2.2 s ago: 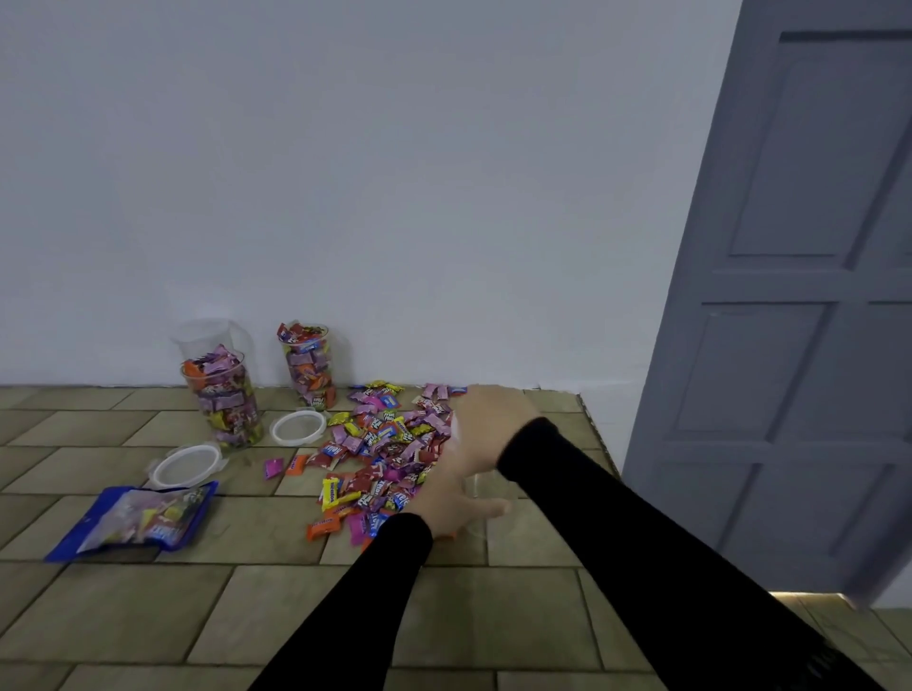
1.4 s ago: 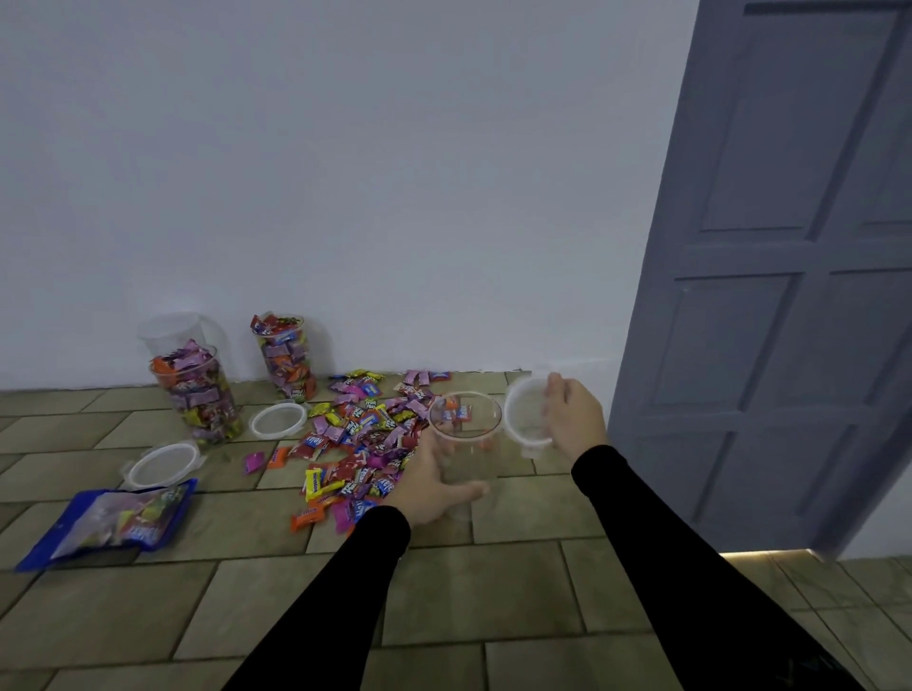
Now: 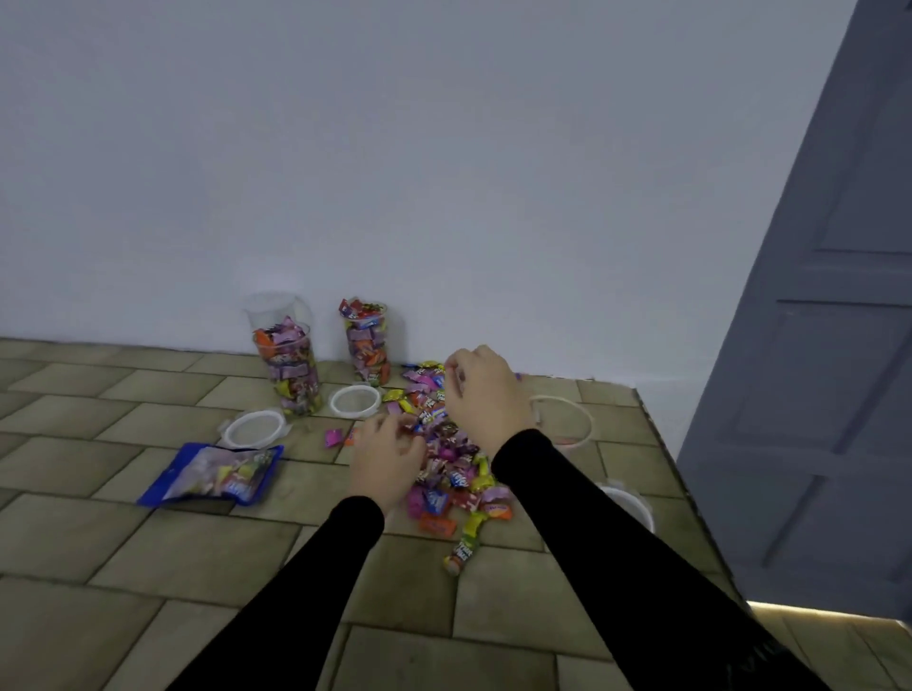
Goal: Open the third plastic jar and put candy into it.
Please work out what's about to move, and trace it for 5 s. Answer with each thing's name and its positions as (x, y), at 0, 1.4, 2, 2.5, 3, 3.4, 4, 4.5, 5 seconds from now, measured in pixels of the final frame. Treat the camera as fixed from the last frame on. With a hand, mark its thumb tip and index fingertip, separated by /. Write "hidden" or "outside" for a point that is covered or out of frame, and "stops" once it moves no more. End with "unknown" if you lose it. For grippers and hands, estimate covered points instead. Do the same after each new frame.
handful of mostly purple wrapped candies: hidden hidden hidden hidden hidden (380, 415) (398, 349) (488, 339) (525, 358)
handful of yellow and blue wrapped candies: hidden hidden hidden (404, 403) (407, 406) (410, 381) (422, 308) (537, 334) (562, 356)
left hand: (419, 435)/(412, 421) (406, 412)/(399, 407) (406, 419)/(397, 425) (398, 413)/(391, 420) (386, 414)/(381, 416) (382, 413)/(381, 416) (413, 345)/(416, 346) (509, 335)/(506, 331) (540, 351)/(537, 351)
right hand: (452, 364)/(452, 366) (392, 383)/(393, 365) (389, 393)/(404, 393) (393, 401)/(402, 393) (402, 409)/(409, 403) (411, 388)/(405, 382) (417, 311)/(408, 302) (528, 332)/(521, 321) (554, 352)/(551, 341)

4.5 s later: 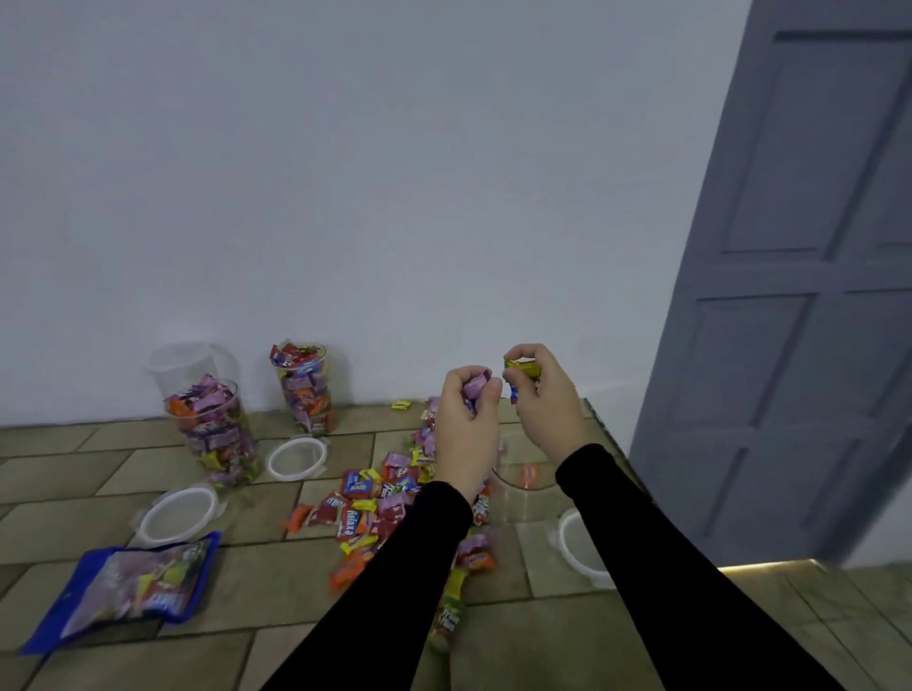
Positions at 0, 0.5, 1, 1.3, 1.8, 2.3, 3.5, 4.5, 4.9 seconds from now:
handful of mostly purple wrapped candies: (475, 386) (516, 403) (518, 411) (547, 547) (547, 547) hidden hidden hidden hidden
handful of yellow and blue wrapped candies: (522, 372) (550, 392) (558, 401) (559, 402) (558, 405) hidden hidden hidden hidden
handful of yellow and orange wrapped candies: hidden hidden hidden hidden hidden hidden hidden (349, 519) (368, 460)
handful of pink wrapped candies: hidden hidden hidden hidden hidden hidden hidden (417, 472) (425, 420)
left hand: (494, 377)/(491, 374) (529, 391)/(525, 392) (527, 390)/(531, 403) (528, 406)/(539, 427) (477, 426)/(529, 443) (475, 428)/(527, 443) (395, 531)/(384, 496) (358, 522)/(352, 514) (384, 455)/(378, 462)
right hand: (512, 370)/(504, 361) (540, 388)/(537, 377) (545, 380)/(544, 381) (551, 382)/(548, 382) (543, 391)/(551, 397) (556, 393)/(529, 379) (408, 525)/(408, 498) (393, 451)/(404, 489) (401, 390)/(413, 434)

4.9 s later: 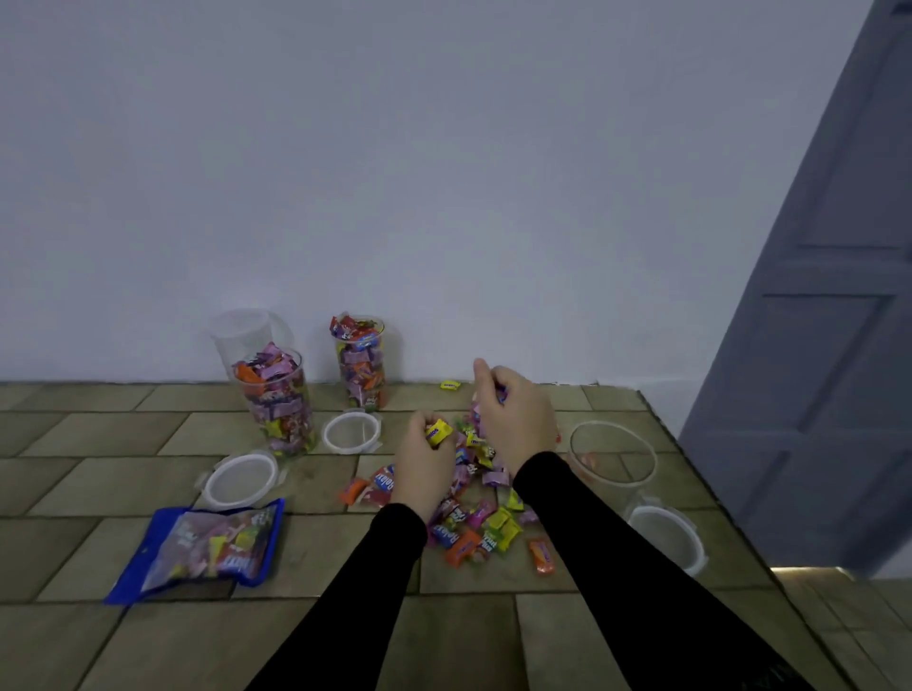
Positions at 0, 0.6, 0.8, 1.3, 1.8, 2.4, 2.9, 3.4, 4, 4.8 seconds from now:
handful of yellow and orange wrapped candies: (437, 432) (559, 369) (585, 379) (604, 394) hidden hidden hidden hidden hidden hidden
handful of pink wrapped candies: (500, 395) (628, 357) (641, 364) (642, 370) (644, 366) (626, 371) (614, 393) (607, 500) hidden hidden
left hand: (453, 428)/(448, 435) (587, 354)/(575, 362) (608, 365)/(600, 371) (634, 383)/(601, 400) (623, 393)/(596, 396) (570, 405)/(601, 426) (561, 405)/(596, 420) (561, 402)/(596, 416) (545, 406)/(588, 411) (463, 478)/(425, 449)
right hand: (481, 363)/(495, 408) (656, 311)/(632, 354) (674, 323)/(651, 364) (678, 329)/(649, 363) (681, 326)/(653, 361) (650, 325)/(630, 366) (617, 358)/(617, 376) (598, 374)/(599, 375) (561, 386)/(561, 387) (475, 485)/(473, 462)

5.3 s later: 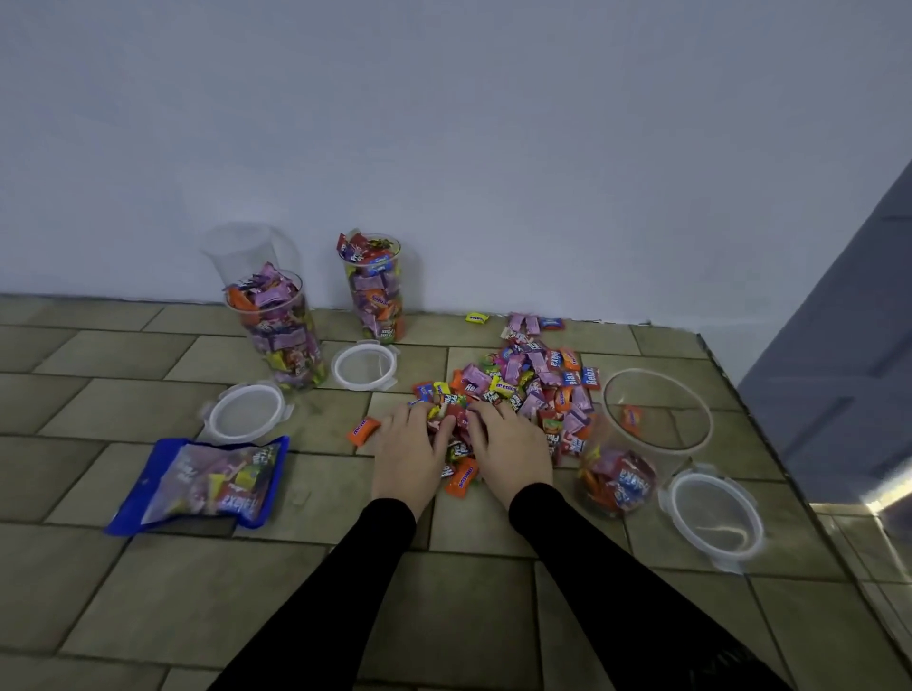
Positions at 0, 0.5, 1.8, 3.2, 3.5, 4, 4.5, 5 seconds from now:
handful of red and yellow wrapped candies: hidden (426, 425) (551, 338) hidden hidden hidden hidden hidden
handful of purple and multicolored wrapped candies: hidden (497, 420) (679, 320) (699, 327) (692, 325) (692, 332) (691, 343) (703, 358)
left hand: (447, 416)/(429, 411) (440, 413)/(429, 411) (569, 320)/(573, 322) (638, 356)/(650, 354) (589, 362)/(644, 381) (586, 360)/(635, 380) stops
right hand: (471, 412)/(472, 410) (481, 394)/(478, 423) (731, 255)/(670, 308) (752, 273)/(694, 308) (738, 271)/(685, 311) (718, 267)/(684, 308) (700, 283)/(685, 308) (690, 313)/(690, 275)

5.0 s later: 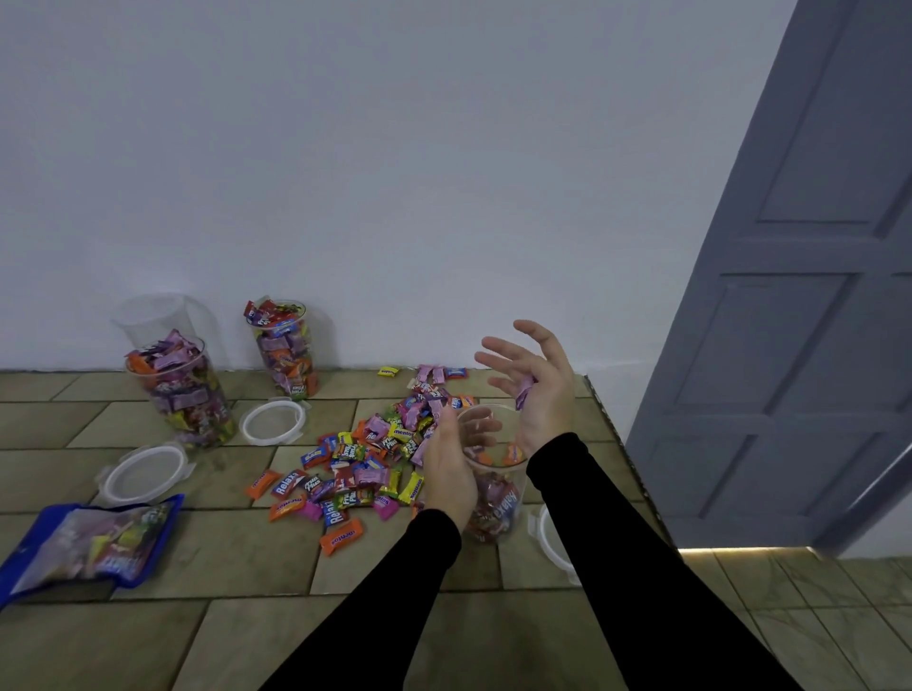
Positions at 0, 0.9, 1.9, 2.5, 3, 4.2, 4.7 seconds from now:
handful of purple, green and yellow wrapped candies: hidden hidden hidden hidden (412, 390) (442, 369) (450, 361)
handful of orange and purple wrapped candies: hidden hidden (431, 381) (442, 394) (448, 383) (518, 359) (526, 362)
left hand: (444, 403)/(494, 415) (445, 405)/(442, 404) (430, 379)/(408, 365) (422, 393)/(415, 393) (411, 382)/(407, 387) (436, 336)/(449, 346) (466, 341)/(478, 353)
right hand: (509, 356)/(507, 326) (493, 409)/(490, 416) (433, 388)/(428, 365) (436, 398)/(437, 393) (440, 385)/(435, 377) (520, 311)/(502, 306) (532, 327)/(523, 314)

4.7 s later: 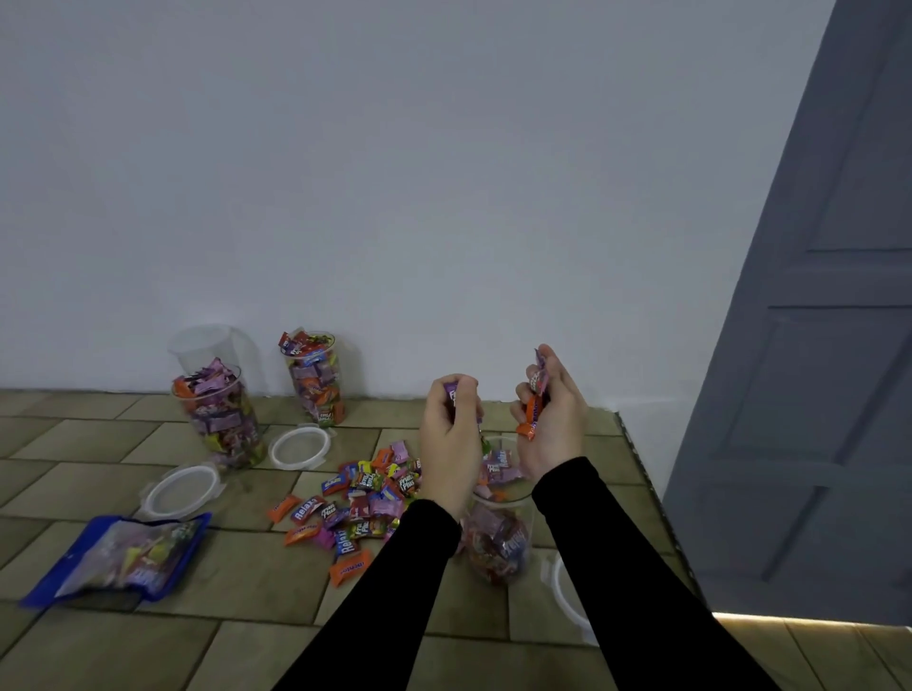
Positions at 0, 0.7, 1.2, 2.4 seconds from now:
handful of orange and purple wrapped candies: (534, 399) (535, 401) (528, 400) (534, 429)
left hand: (469, 376)/(482, 389) (487, 414)/(481, 400) (449, 415)/(499, 430) (445, 414)/(498, 438)
right hand: (541, 364)/(531, 350) (541, 368)/(529, 354) (536, 362)/(521, 352) (519, 386)/(519, 402)

